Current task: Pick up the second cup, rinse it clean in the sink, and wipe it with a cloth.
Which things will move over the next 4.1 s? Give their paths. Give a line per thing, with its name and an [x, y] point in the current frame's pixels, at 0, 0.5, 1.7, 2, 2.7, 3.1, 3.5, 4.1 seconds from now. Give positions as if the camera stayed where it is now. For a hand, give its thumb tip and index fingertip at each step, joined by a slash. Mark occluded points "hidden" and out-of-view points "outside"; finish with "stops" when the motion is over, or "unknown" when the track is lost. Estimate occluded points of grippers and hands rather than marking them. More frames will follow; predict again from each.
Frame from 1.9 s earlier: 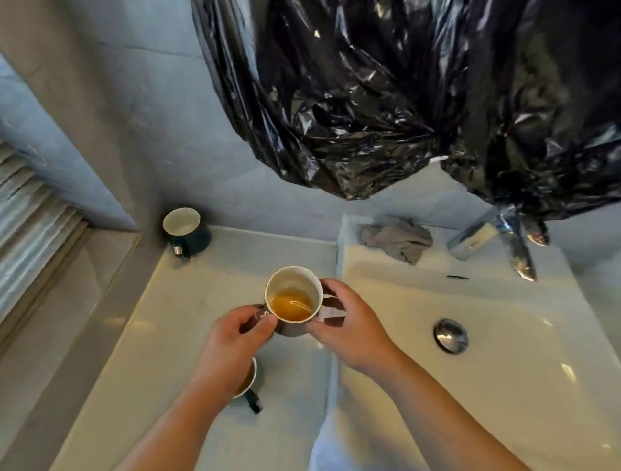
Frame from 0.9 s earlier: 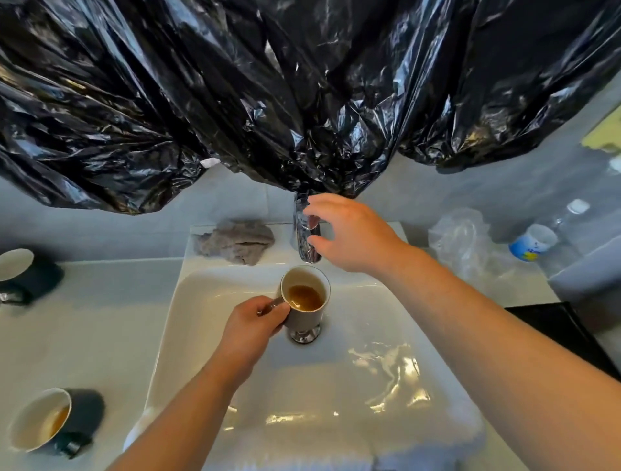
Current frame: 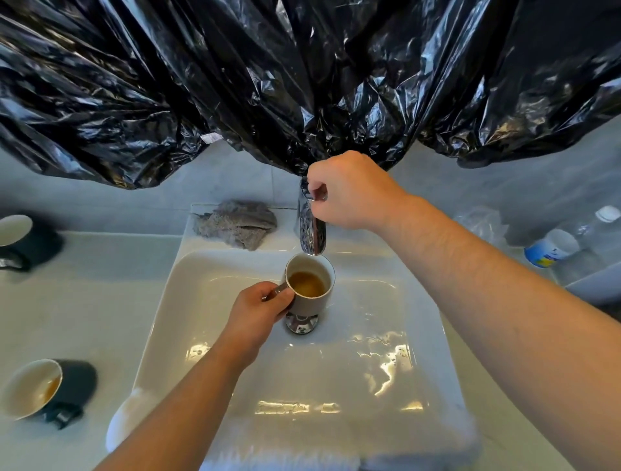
brown ceramic mug: [309, 285] [314, 285] [308, 286] [302, 284] [310, 298] [306, 298] [306, 297] [307, 292]
left hand: [287, 288]/[291, 299] [286, 290]/[295, 298] [283, 294]/[290, 301] [283, 284]/[281, 296] [284, 299]/[285, 304] [276, 288]/[279, 288] [271, 293]/[282, 280] [318, 280]/[303, 279]
right hand: [320, 199]/[318, 200] [346, 248]/[342, 235] [324, 278]/[315, 257] [320, 288]/[304, 263] [333, 268]/[311, 299] [315, 275]/[310, 279] [328, 265]/[309, 282] [325, 272]/[305, 270]

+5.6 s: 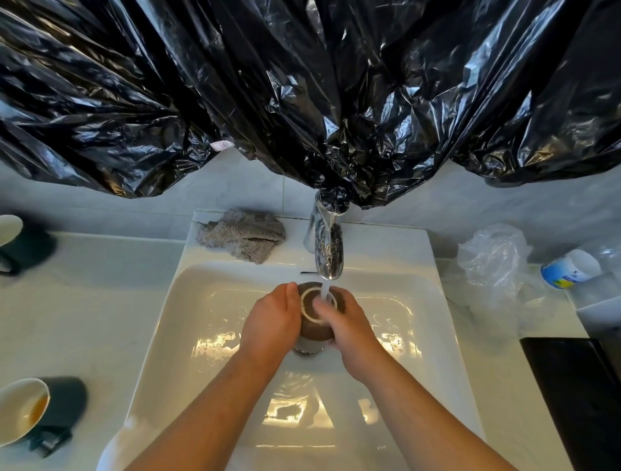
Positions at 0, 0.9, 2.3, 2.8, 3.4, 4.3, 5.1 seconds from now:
brown ceramic mug: [317, 311] [319, 315] [332, 313] [320, 310] [311, 311] [310, 311] [318, 322]
left hand: [289, 279]/[298, 301] [297, 301]/[295, 323] [301, 302]/[329, 315] [310, 299]/[305, 287] [313, 300]/[293, 281] [337, 327]/[297, 283] [293, 286]/[316, 305]
right hand: [311, 295]/[317, 292] [332, 294]/[322, 283] [337, 288]/[345, 274] [346, 290]/[326, 294] [339, 298]/[317, 301] [317, 297]/[315, 301] [329, 333]/[324, 299]

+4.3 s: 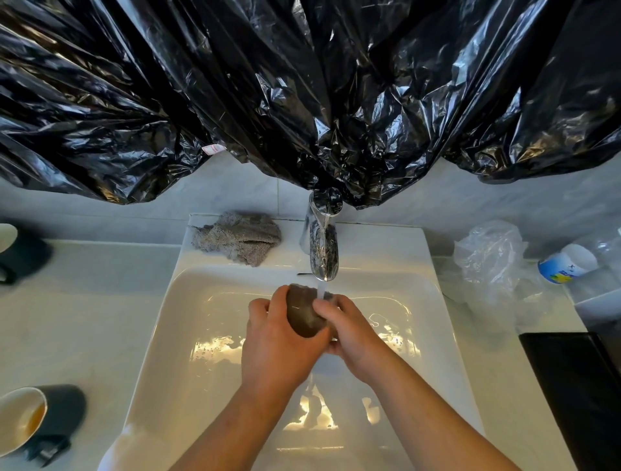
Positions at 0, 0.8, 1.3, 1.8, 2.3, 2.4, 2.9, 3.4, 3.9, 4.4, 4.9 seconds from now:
brown ceramic mug: [307, 313] [315, 324] [316, 316] [319, 320] [322, 316] [321, 317] [312, 318] [320, 316] [317, 323] [315, 320] [318, 345]
chrome faucet lever: [328, 201] [328, 201] [328, 201] [328, 201] [328, 201] [328, 201] [328, 201] [328, 201] [328, 201] [324, 208] [325, 218]
left hand: [334, 328]/[293, 284] [290, 287]/[313, 306] [309, 300]/[313, 294] [309, 291]/[315, 296] [319, 303]/[320, 296] [326, 315]/[318, 295] [311, 304]/[308, 296] [310, 299]/[310, 303] [300, 314]/[303, 319] [298, 307]/[302, 312] [300, 346]/[308, 326]
right hand: [314, 298]/[312, 302] [326, 334]/[321, 300] [328, 313]/[327, 288] [332, 293]/[329, 285] [336, 296]/[331, 308] [337, 293]/[329, 315] [332, 299]/[334, 322] [312, 332]/[332, 296] [346, 245]/[334, 190] [343, 257]/[315, 213] [353, 325]/[338, 354]

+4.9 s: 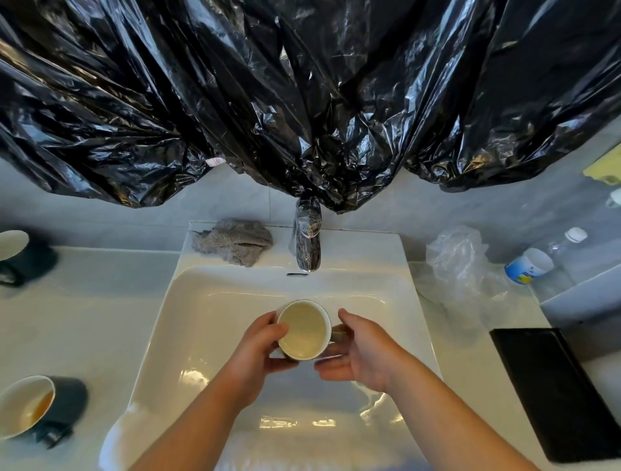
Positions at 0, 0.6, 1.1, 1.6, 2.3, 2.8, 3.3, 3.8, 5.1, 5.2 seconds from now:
brown ceramic mug: [304, 331] [303, 319] [309, 314] [312, 305] [318, 291] [317, 290] [307, 290] [229, 314] [195, 300] [213, 308]
grey cloth: [232, 241] [232, 241] [232, 241] [232, 241] [232, 241] [232, 241] [232, 241] [232, 241] [285, 298] [310, 304]
left hand: [287, 329]/[295, 316] [295, 306]/[299, 307] [301, 330]/[290, 280] [300, 348]/[293, 273] [303, 336]/[297, 258] [301, 335]/[299, 260] [294, 334]/[284, 255] [217, 296]/[228, 282] [157, 285]/[182, 279] [178, 295]/[203, 287]
right hand: [335, 315]/[322, 341] [321, 307]/[326, 295] [322, 328]/[330, 284] [326, 336]/[335, 277] [332, 326]/[342, 266] [331, 326]/[342, 263] [321, 323]/[331, 262] [239, 287]/[244, 292] [317, 244]/[283, 243] [347, 259]/[297, 261]

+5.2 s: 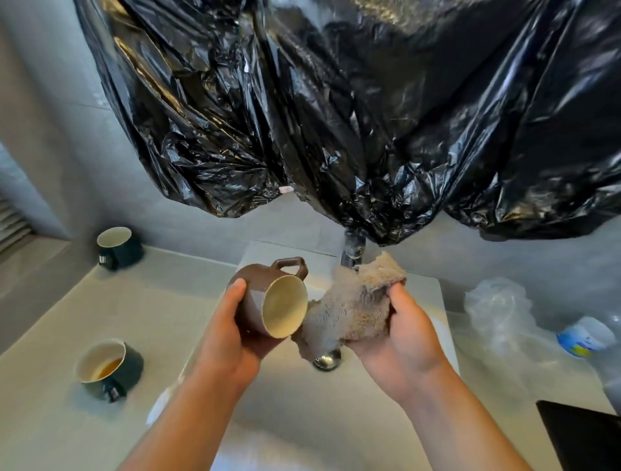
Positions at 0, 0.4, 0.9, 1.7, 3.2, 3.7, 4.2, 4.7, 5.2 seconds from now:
brown ceramic mug: [268, 300] [317, 329] [330, 332] [373, 382] [379, 409] [367, 417] [369, 416] [373, 407] [371, 416]
grey cloth: [349, 306] [353, 339] [352, 358] [382, 463] [379, 459] [413, 422] [379, 461] outside [374, 438]
left hand: [245, 282]/[262, 282] [311, 318]/[334, 319] [340, 327]/[339, 312] [375, 392]/[367, 351] [373, 429]/[386, 373] [367, 421]/[379, 397] [365, 406]/[379, 404] [372, 427]/[381, 365] [370, 426]/[379, 393]
right hand: [385, 272]/[344, 269] [346, 357]/[325, 355] [337, 367]/[342, 392] [364, 408]/[343, 418] [376, 419]/[359, 394] [364, 400]/[360, 421] [371, 421]/[351, 404] [366, 429]/[352, 441] [362, 387]/[349, 368]

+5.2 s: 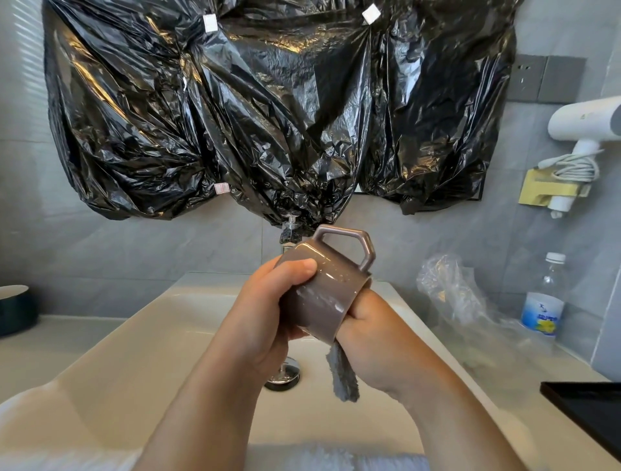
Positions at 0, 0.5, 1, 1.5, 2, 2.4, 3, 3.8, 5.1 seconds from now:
brown ceramic mug: [322, 289] [310, 296] [302, 288] [322, 288] [313, 273] [315, 282] [312, 293] [308, 277] [319, 298]
grey cloth: [343, 369] [330, 374] [317, 372] [398, 308] [328, 337] [318, 360] [333, 376] [323, 362] [351, 385]
left hand: [318, 277]/[328, 272] [316, 276]/[321, 261] [304, 281]/[314, 256] [315, 265]/[325, 252] [288, 283]/[310, 246] [290, 287]/[313, 260] [311, 262]/[319, 273] [294, 250]/[320, 257] [316, 270]/[330, 278]
right hand: [315, 305]/[294, 281] [302, 301]/[283, 299] [291, 293]/[277, 302] [321, 310]/[301, 308] [321, 280]/[304, 272] [315, 304]/[294, 318] [309, 310]/[289, 321] [302, 280]/[287, 281] [315, 313]/[314, 333]

